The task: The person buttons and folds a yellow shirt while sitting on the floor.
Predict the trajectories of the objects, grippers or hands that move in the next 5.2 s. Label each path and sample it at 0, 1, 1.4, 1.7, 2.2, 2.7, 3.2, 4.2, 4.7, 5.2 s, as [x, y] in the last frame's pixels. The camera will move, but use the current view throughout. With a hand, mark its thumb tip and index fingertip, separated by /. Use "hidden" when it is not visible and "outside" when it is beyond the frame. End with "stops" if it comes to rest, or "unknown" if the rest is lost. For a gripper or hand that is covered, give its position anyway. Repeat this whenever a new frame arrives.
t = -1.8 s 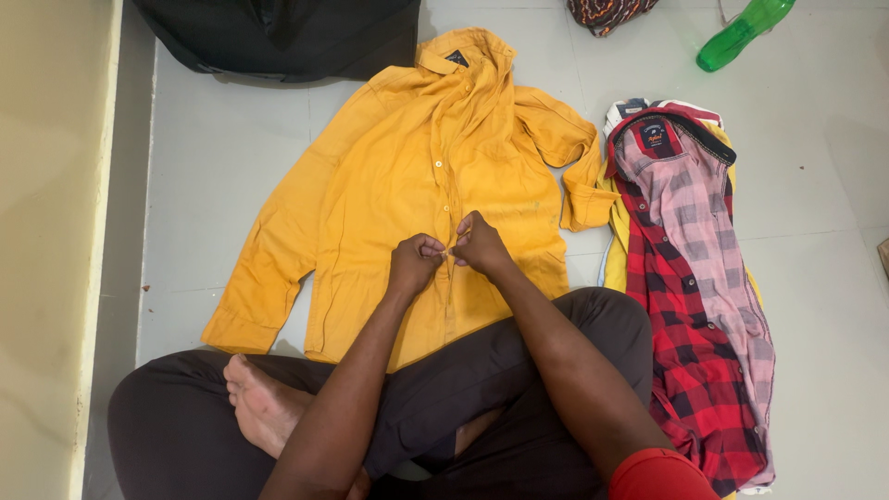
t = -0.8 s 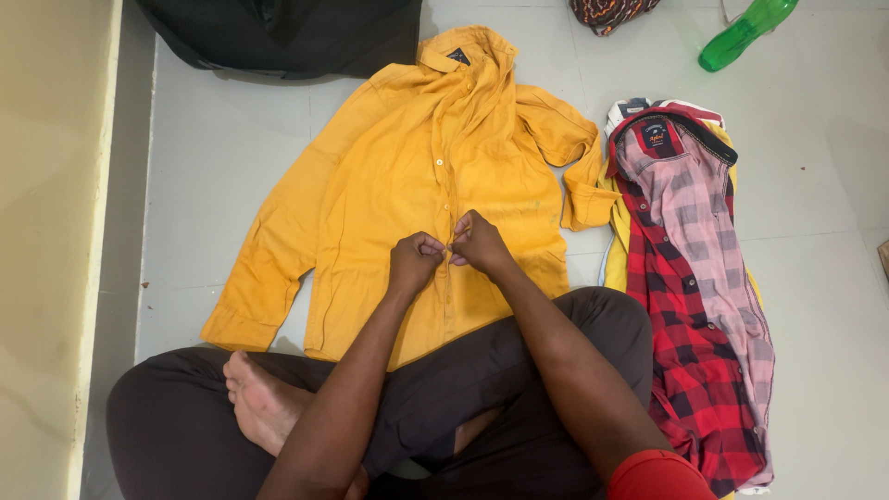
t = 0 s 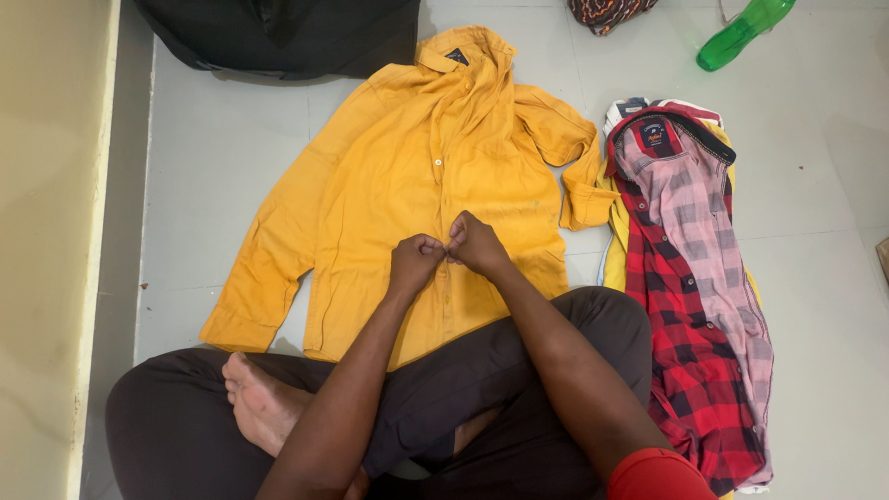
yellow button-up shirt: [432, 204] [434, 204] [432, 203] [432, 205] [428, 220] stops
left hand: [440, 250]/[439, 251] [439, 251]/[432, 241] [439, 252]/[432, 241] [443, 250]/[430, 240] [440, 276]/[390, 228] [440, 295]/[382, 230] [447, 277]/[398, 213] [430, 238]/[429, 238] [442, 249]/[442, 247] [442, 253]/[440, 253]
right hand: [449, 248]/[455, 236] [449, 255]/[450, 249] [450, 255]/[452, 252] [465, 234]/[471, 224] [466, 275]/[482, 213] [461, 272]/[481, 197] [469, 259]/[483, 199] [450, 236]/[453, 237] [455, 251]/[455, 236] [459, 246]/[455, 242]

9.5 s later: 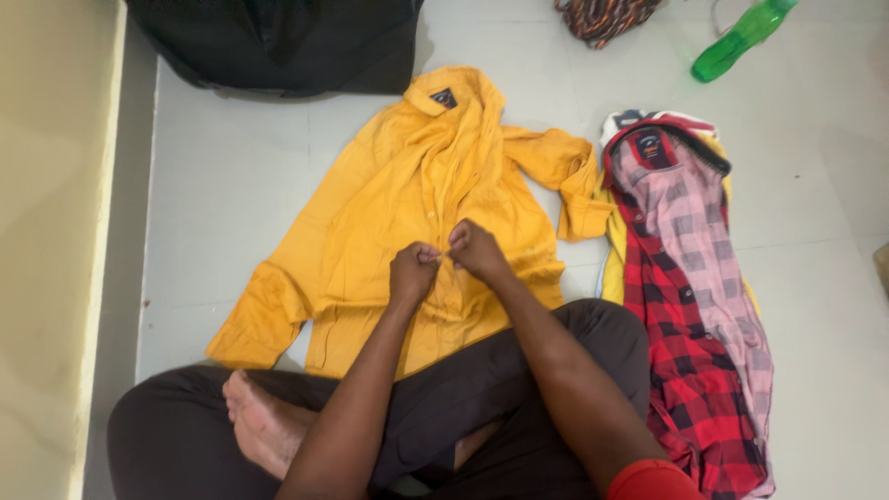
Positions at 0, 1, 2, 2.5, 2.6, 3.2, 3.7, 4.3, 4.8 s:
left hand: [437, 262]/[436, 258] [439, 260]/[438, 256] [437, 259]/[436, 257] [439, 258]/[436, 260] [439, 258]/[435, 259] [438, 260]/[435, 256] [438, 260]/[436, 256] [439, 258]/[434, 260] [449, 278]/[398, 236]
right hand: [450, 252]/[454, 241] [448, 254]/[451, 246] [446, 258]/[450, 247] [446, 263]/[452, 249] [447, 264]/[452, 251] [449, 260]/[449, 251] [449, 263]/[448, 256] [449, 262]/[448, 256] [454, 276]/[472, 216]

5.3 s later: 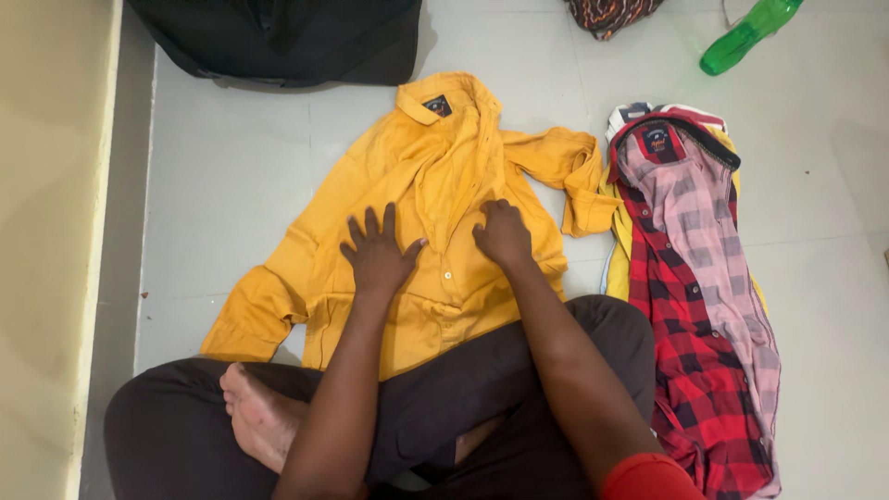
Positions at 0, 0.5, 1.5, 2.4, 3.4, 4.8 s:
left hand: [424, 243]/[381, 206] [424, 253]/[380, 207] [428, 247]/[418, 245] [421, 252]/[419, 249] [428, 243]/[420, 237] [429, 243]/[428, 239]
right hand: [473, 230]/[485, 208] [461, 245]/[476, 204] [442, 244]/[449, 232] [445, 244]/[435, 242] [436, 239]/[435, 243] [439, 240]/[440, 227]

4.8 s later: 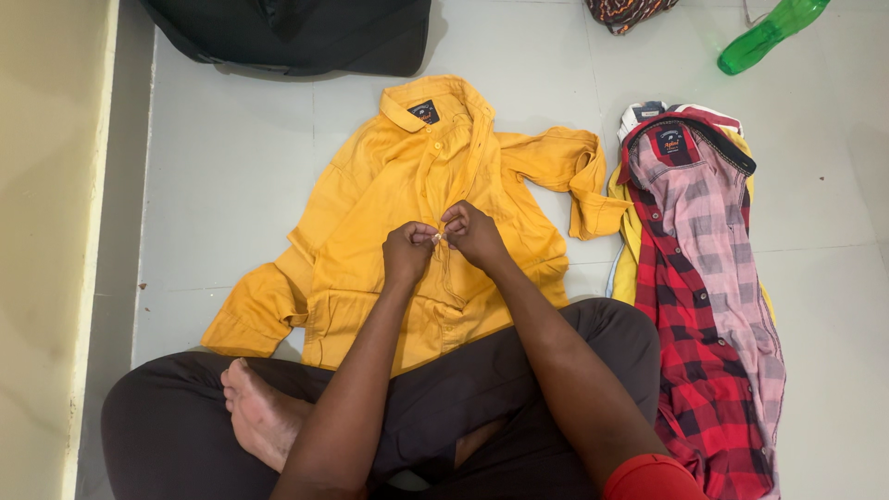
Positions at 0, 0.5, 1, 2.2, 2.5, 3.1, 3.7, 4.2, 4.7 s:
right hand: [445, 235]/[447, 222] [444, 236]/[447, 224] [448, 233]/[446, 222] [443, 241]/[449, 223] [443, 240]/[443, 232] [487, 290]/[484, 294] [531, 443]/[511, 427] [477, 246]/[478, 244] [446, 241]/[448, 235]

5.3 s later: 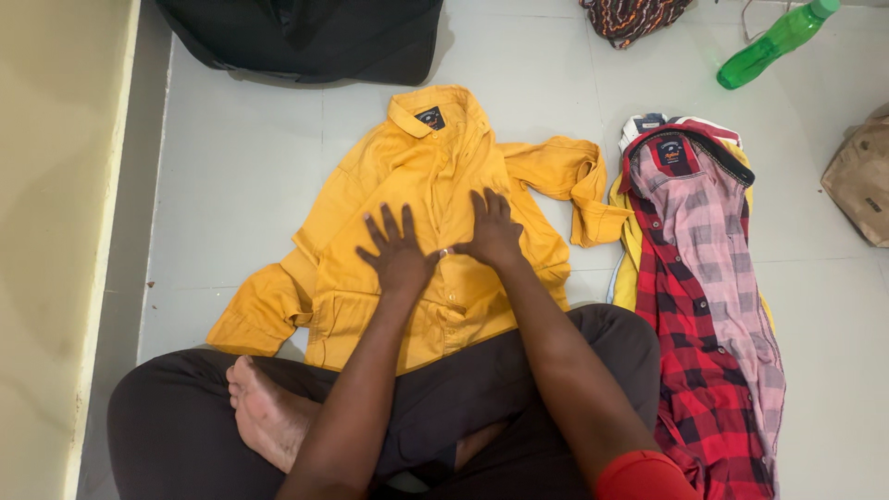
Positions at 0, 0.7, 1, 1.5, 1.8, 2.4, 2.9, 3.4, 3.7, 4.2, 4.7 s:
yellow button-up shirt: [433, 242] [431, 257] [425, 259] [428, 257] stops
left hand: [444, 254]/[402, 212] [438, 267]/[409, 218] [432, 266]/[398, 230] [425, 244]/[419, 232] [421, 243]/[417, 235] [418, 238]/[413, 236] [432, 231]/[428, 229] [432, 234]/[428, 233] [430, 233]/[427, 234] [433, 234]/[430, 227] [435, 237]/[429, 225]
right hand: [452, 250]/[475, 190] [460, 242]/[473, 231] [452, 259]/[466, 248] [440, 236]/[445, 225] [437, 236]/[446, 231] [447, 234]/[449, 225] [446, 229]/[445, 227] [439, 230]/[439, 233] [444, 233]/[445, 233] [441, 233]/[443, 221] [444, 232]/[445, 220]

